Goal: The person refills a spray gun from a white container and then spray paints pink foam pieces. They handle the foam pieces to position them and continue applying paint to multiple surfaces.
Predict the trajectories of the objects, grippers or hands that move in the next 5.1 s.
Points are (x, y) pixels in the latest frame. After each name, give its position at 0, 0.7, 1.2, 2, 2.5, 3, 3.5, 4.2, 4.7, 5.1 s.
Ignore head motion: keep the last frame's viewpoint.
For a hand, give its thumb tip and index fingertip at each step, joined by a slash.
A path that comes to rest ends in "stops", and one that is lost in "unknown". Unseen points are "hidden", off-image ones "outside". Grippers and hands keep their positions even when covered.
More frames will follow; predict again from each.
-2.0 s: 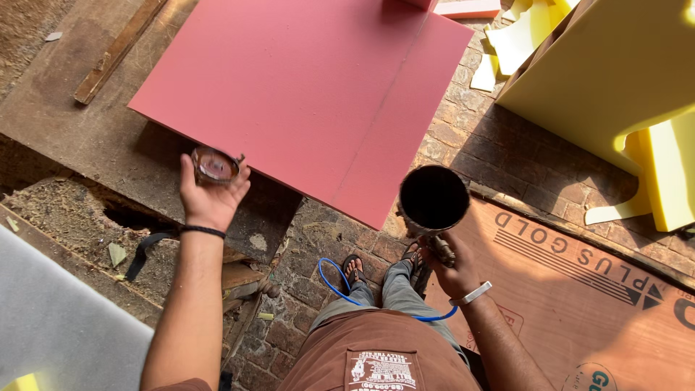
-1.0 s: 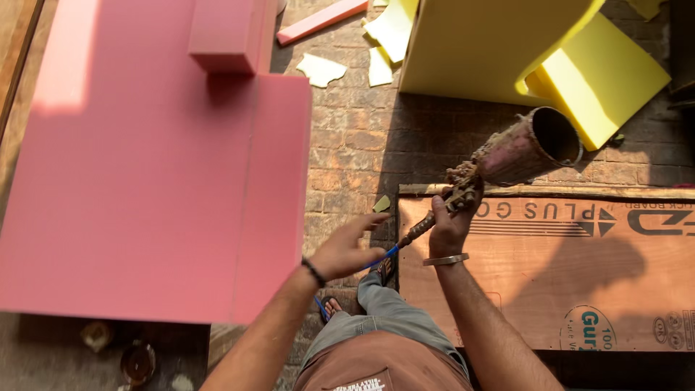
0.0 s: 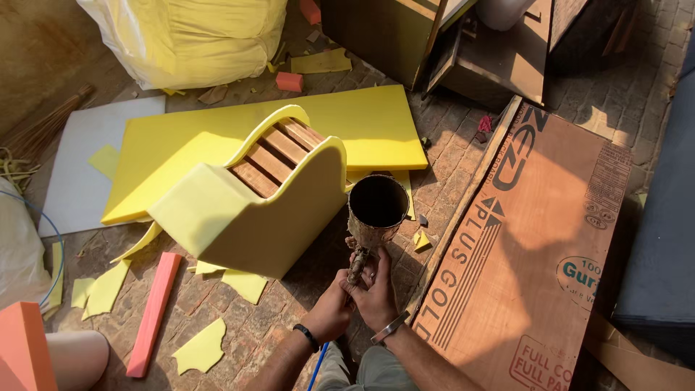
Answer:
metal spray gun with cup: (372, 223) (354, 190) (318, 237) (259, 338) (354, 166) (418, 51) (523, 113) outside outside outside
blue air hose: (318, 365) (318, 334) (365, 384) outside outside (429, 249) (339, 293) outside outside outside
white metal drum container: (503, 11) (503, 11) (503, 11) (503, 11) (503, 11) (503, 11) (503, 11) (503, 11) (503, 11) (431, 322)
left hand: (355, 299)/(360, 285) (341, 251)/(345, 241) (354, 318)/(319, 298) outside (310, 272)/(349, 265) (326, 259)/(329, 268) (247, 309)/(246, 322) (282, 336)/(256, 341) outside/(310, 380) (424, 300)/(415, 273)
right hand: (343, 282)/(374, 245) (336, 249)/(355, 207) (312, 300)/(320, 259) (295, 358)/(269, 333) (303, 214)/(284, 189) (425, 82)/(428, 47) (478, 155)/(509, 129) outside outside outside

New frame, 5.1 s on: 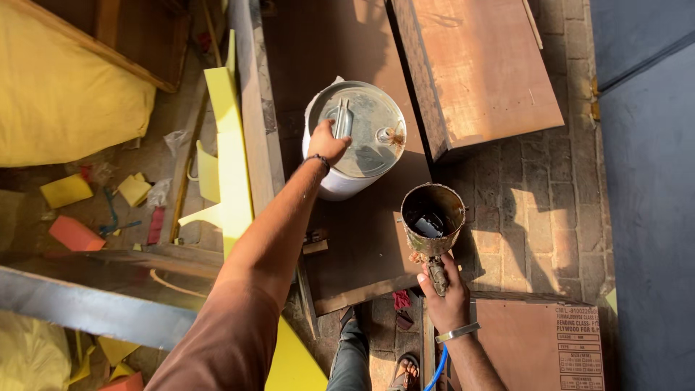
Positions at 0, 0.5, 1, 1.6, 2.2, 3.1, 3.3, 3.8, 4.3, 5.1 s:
metal spray gun with cup: (431, 230) (435, 245) (459, 199) (340, 145) (310, 130) (277, 68) (272, 65) (277, 63) (276, 73) (277, 75)
blue air hose: (438, 369) (370, 351) (312, 335) (356, 265) (333, 228) (348, 162) (345, 158) (336, 171) (341, 172) (344, 178)
white metal drum container: (352, 139) (345, 150) (283, 160) (145, 90) (186, 63) outside outside outside outside outside
left hand: (349, 141)/(332, 124) (344, 143)/(340, 151) (241, 124)/(245, 144) (130, 43)/(128, 68) (191, 32)/(189, 50) outside outside outside outside (229, 19)/(219, 10)
right hand: (422, 277)/(436, 254) (422, 279)/(433, 264) (437, 238)/(452, 224) (352, 182)/(352, 155) (334, 161)/(335, 132) (301, 99)/(297, 76) (296, 97)/(293, 75) (298, 94)/(295, 71) (296, 102)/(293, 77) (297, 106)/(295, 81)

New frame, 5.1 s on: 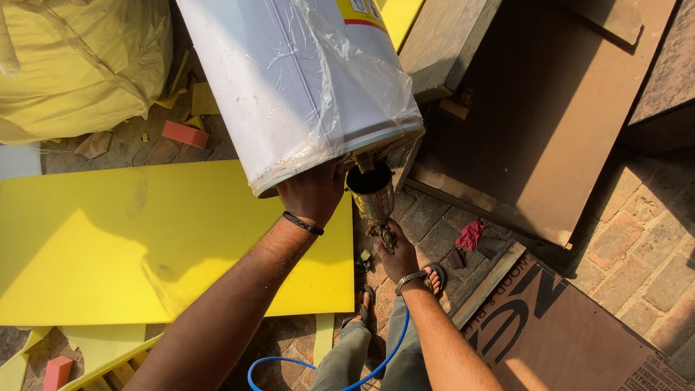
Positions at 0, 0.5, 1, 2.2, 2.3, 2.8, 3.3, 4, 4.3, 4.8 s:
metal spray gun with cup: (374, 200) (374, 200) (375, 209) (383, 210) (381, 209) (383, 205) (382, 210) (385, 210) (383, 208) (387, 214)
blue air hose: (382, 365) (387, 364) (391, 369) (368, 362) (366, 361) (366, 353) (370, 357) (374, 357) (377, 355) (382, 364)
white metal drum container: (306, 87) (321, 89) (324, 93) (330, 92) (328, 92) (331, 88) (327, 90) (333, 88) (330, 87) (333, 92)
left hand: (341, 163)/(336, 152) (347, 167)/(340, 149) (344, 162)/(342, 142) (345, 158)/(341, 147) (346, 160)/(341, 147) (344, 154)/(340, 141) (346, 158)/(344, 145) (352, 160)/(348, 139) (351, 160)/(349, 142) (352, 169)/(350, 152)
right hand: (376, 243)/(389, 215) (377, 247)/(385, 220) (378, 254)/(387, 228) (379, 249)/(395, 225) (379, 248)/(395, 224) (380, 244)/(395, 220) (381, 247)/(397, 225) stops

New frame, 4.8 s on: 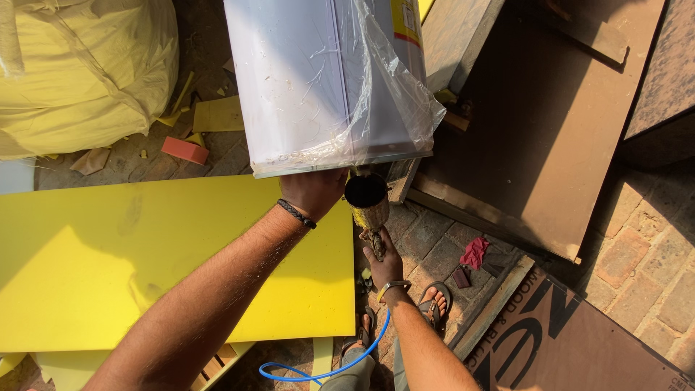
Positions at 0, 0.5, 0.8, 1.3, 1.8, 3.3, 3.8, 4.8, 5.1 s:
metal spray gun with cup: (368, 211) (368, 214) (368, 221) (366, 235) (367, 241) outside outside (479, 332) (450, 257)
blue air hose: (356, 359) (356, 366) (363, 372) (360, 384) (361, 387) outside outside outside outside
white metal drum container: (331, 83) (322, 88) (317, 98) (347, 120) (394, 138) hidden outside outside outside
left hand: (344, 165)/(343, 147) (343, 171)/(345, 149) (342, 176)/(344, 155) (341, 180)/(340, 169) (353, 184)/(354, 175) (343, 354)/(327, 345) (383, 298)/(383, 306) (299, 382)/(298, 373) (294, 373)/(291, 361)
right hand: (365, 249)/(381, 225) (364, 252)/(380, 228) (366, 259)/(382, 234) (363, 273)/(378, 249) (364, 279)/(381, 255) outside outside (447, 374)/(469, 348) (423, 314)/(437, 280)

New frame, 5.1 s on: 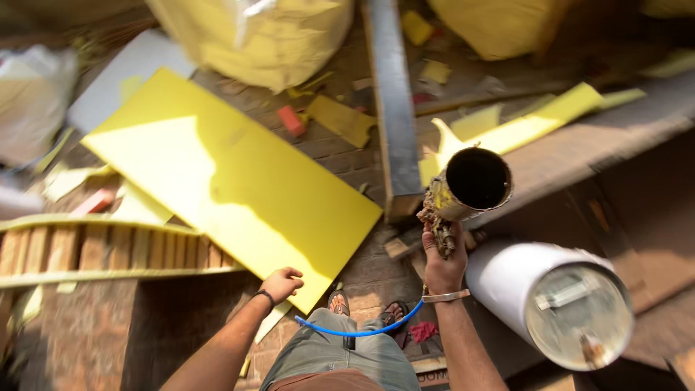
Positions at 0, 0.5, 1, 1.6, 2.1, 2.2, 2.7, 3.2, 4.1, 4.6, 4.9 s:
metal spray gun with cup: (462, 193) (268, 169) (84, 286) outside outside outside outside outside outside outside outside
blue air hose: (358, 333) (329, 323) outside outside outside outside outside outside outside outside outside
left hand: (305, 278)/(304, 272) (336, 335)/(332, 330) outside outside outside outside outside outside outside outside outside
right hand: (426, 232)/(446, 212) (277, 231)/(278, 195) (142, 343)/(122, 313) outside outside outside outside outside outside outside outside

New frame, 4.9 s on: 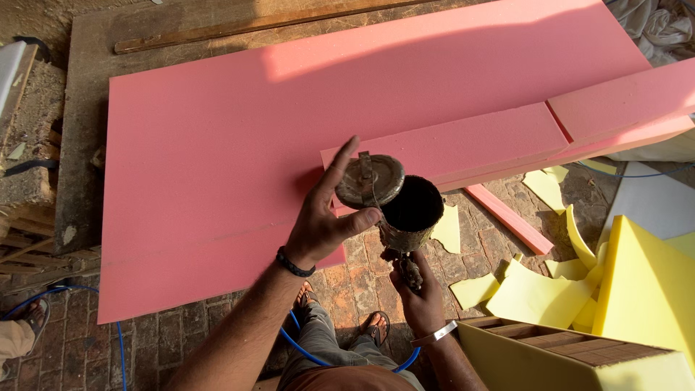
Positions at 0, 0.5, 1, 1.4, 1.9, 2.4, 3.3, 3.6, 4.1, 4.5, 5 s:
metal spray gun with cup: (408, 224) (401, 225) (397, 235) (395, 226) (402, 226) (412, 228) (502, 242) (505, 243) (500, 238) (478, 226) (462, 222)
round metal spray gun lid: (369, 180) (417, 205) (397, 209) (401, 201) (415, 203) (426, 203) (531, 217) (532, 221) (532, 216) (505, 200) (485, 195)
blue air hose: (304, 352) (311, 350) (309, 344) (311, 342) (314, 341) (318, 343) (316, 333) (316, 324) (331, 337) (324, 335) (321, 335)
left hand: (371, 222)/(360, 157) (429, 249)/(414, 180) (415, 186)/(406, 135) (450, 180)/(407, 189) (467, 168)/(437, 132) (414, 239)/(446, 160) (359, 182)/(343, 118) (356, 179)/(348, 121) (364, 181)/(353, 123) (359, 184)/(343, 130) (355, 189)/(347, 132)
right hand: (393, 273)/(411, 246) (390, 274)/(405, 245) (395, 277)/(410, 249) (394, 271)/(411, 245) (397, 273)/(413, 246) (406, 273)/(422, 245) (472, 284)/(494, 266) (471, 282)/(493, 264) (468, 281)/(490, 260) (449, 274)/(464, 251) (437, 270)/(451, 244)

